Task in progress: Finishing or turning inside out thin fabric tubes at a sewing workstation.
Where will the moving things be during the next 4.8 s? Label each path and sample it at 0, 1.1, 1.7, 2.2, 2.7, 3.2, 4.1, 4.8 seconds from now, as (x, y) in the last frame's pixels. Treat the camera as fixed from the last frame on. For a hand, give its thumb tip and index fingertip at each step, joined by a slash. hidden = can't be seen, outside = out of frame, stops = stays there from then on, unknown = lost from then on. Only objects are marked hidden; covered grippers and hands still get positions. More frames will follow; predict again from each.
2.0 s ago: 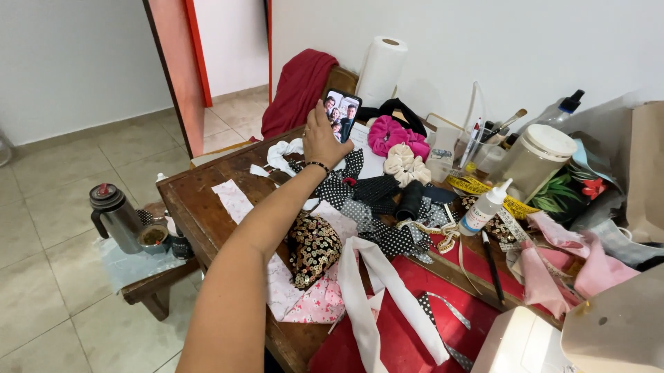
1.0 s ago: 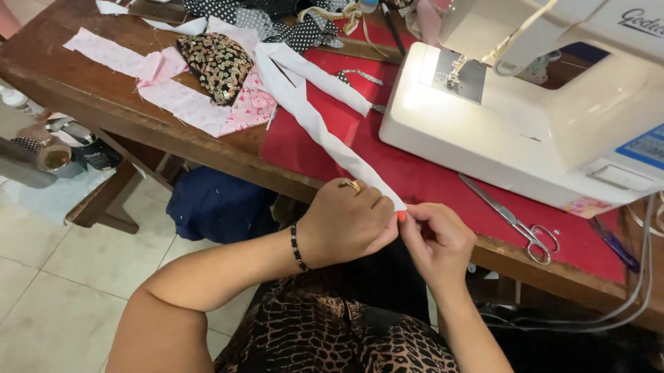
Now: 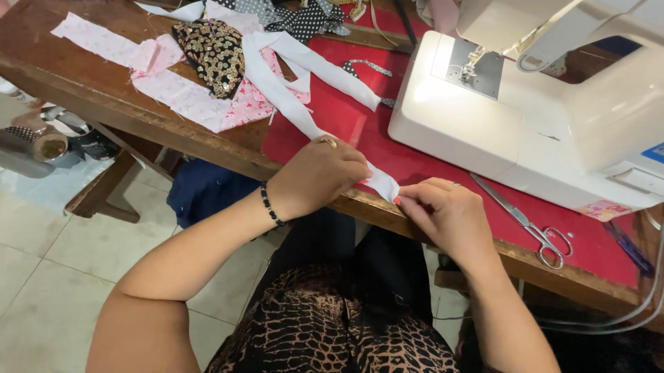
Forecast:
white fabric tube: (282, 99) (255, 80) (285, 109) (276, 110) (284, 99) (282, 108) (273, 100) (267, 88)
left hand: (359, 178)/(361, 179) (320, 103)/(331, 99) (356, 210)/(349, 210) (361, 214)/(354, 213) (339, 196)/(334, 202) (362, 190)/(350, 202) (315, 159)/(327, 151) (277, 126)/(294, 112)
right hand: (404, 198)/(404, 196) (395, 213)/(394, 214) (380, 224)/(379, 229) (376, 206)/(376, 208) (413, 190)/(409, 193) (373, 201)/(370, 200) (364, 193)/(366, 191) (393, 215)/(396, 218)

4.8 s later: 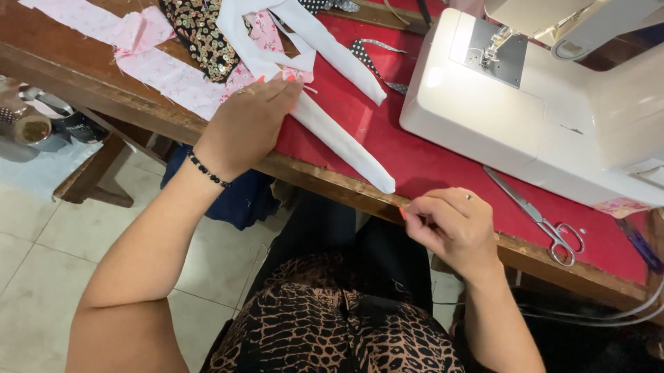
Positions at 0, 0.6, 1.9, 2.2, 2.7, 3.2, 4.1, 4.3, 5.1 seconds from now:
white fabric tube: (265, 66) (273, 87) (279, 89) (275, 87) (270, 79) (272, 72) (273, 90) (275, 89) (280, 88)
left hand: (281, 110)/(298, 94) (367, 198)/(354, 199) (362, 196)/(353, 202) (363, 192)/(347, 200) (333, 170)/(346, 153) (319, 149)/(316, 107) (339, 199)/(331, 207) (338, 194)/(336, 199) (345, 181)/(341, 191)
right hand: (407, 207)/(409, 211) (384, 194)/(385, 196) (387, 183)/(385, 188) (377, 190)/(378, 192) (365, 181)/(368, 181) (397, 217)/(399, 223) (356, 186)/(357, 187) (381, 183)/(380, 185) (383, 183)/(384, 184)

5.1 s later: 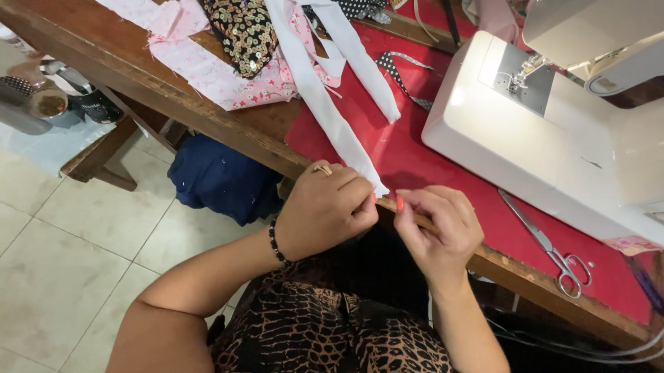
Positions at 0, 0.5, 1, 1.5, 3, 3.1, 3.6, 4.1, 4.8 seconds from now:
white fabric tube: (311, 91) (303, 70) (315, 92) (310, 85) outside outside outside outside (507, 327)
left hand: (364, 189)/(359, 198) (343, 150)/(352, 129) (308, 94)/(305, 62) (356, 164)/(339, 167) (319, 277)/(327, 272) (326, 277)/(330, 273) (347, 280)/(349, 276) (355, 273)/(361, 268) (480, 364)/(525, 306)
right hand: (402, 195)/(403, 196) (384, 190)/(388, 189) (393, 199)/(402, 205) (399, 205)/(396, 194) outside/(474, 355) (463, 364)/(452, 360) (450, 328)/(455, 341) outside (503, 338)/(508, 313)

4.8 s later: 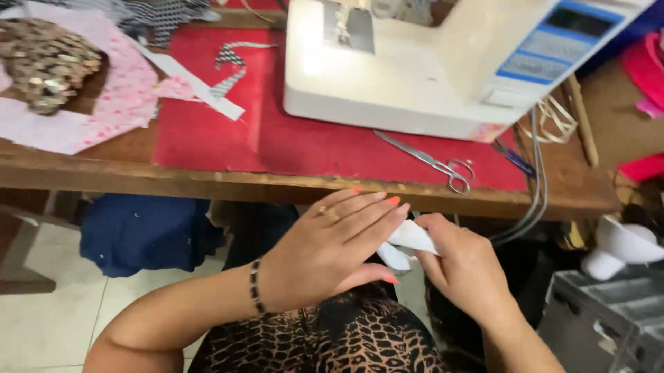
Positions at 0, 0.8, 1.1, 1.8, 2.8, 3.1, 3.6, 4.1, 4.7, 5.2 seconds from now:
white fabric tube: (410, 237) (287, 211) outside (218, 36) (212, 38) (213, 34) (223, 40) (229, 49) (224, 43) (220, 42)
left hand: (392, 277)/(400, 211) (263, 239)/(265, 246) outside (251, 69)/(267, 62) (294, 157)/(288, 148) (284, 148)/(284, 147) (291, 153)/(287, 169) (240, 108)/(252, 97) (295, 166)/(289, 158) (300, 163)/(286, 166)
right hand: (420, 250)/(416, 228) (293, 186)/(281, 157) unknown

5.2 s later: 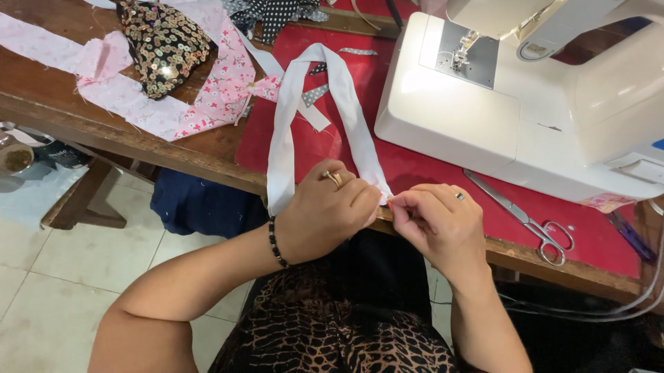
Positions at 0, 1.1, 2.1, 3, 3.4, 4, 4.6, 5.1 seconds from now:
white fabric tube: (326, 57) (342, 65) (346, 69) (351, 68) (350, 73) (340, 76) (346, 76) (347, 74)
left hand: (377, 197)/(361, 196) (374, 191)/(372, 195) (386, 210)/(380, 209) (390, 220)/(379, 224) (390, 200)/(397, 189) (377, 196)/(397, 186) (397, 208)/(384, 223) (395, 210)/(391, 211)
right hand: (395, 199)/(398, 206) (407, 208)/(406, 217) (410, 215)/(410, 218) (407, 215)/(408, 217) (410, 223)/(411, 228) (415, 243)/(417, 246) (415, 225)/(416, 233) (414, 234)/(412, 235)

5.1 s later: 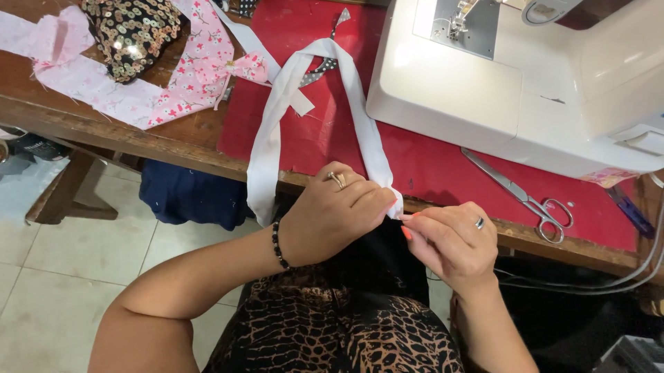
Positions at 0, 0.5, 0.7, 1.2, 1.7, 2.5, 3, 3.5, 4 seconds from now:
white fabric tube: (332, 49) (329, 44) (327, 44) (337, 77) (307, 248) (347, 231) (339, 227) (344, 229) (347, 227)
left hand: (387, 196)/(384, 197) (386, 207)/(367, 209) (387, 202)/(370, 207) (393, 190)/(412, 179) (406, 286)/(404, 267) (400, 265)/(396, 265) (391, 254)/(389, 253) (387, 263)/(382, 265) (384, 258)/(384, 262)
right hand: (409, 220)/(406, 221) (400, 204)/(403, 207) (403, 205)/(405, 208) (451, 233)/(455, 231) (450, 279)/(447, 277) (410, 273)/(413, 272) (400, 264)/(399, 262) (396, 262)/(396, 260) (402, 267)/(400, 264)

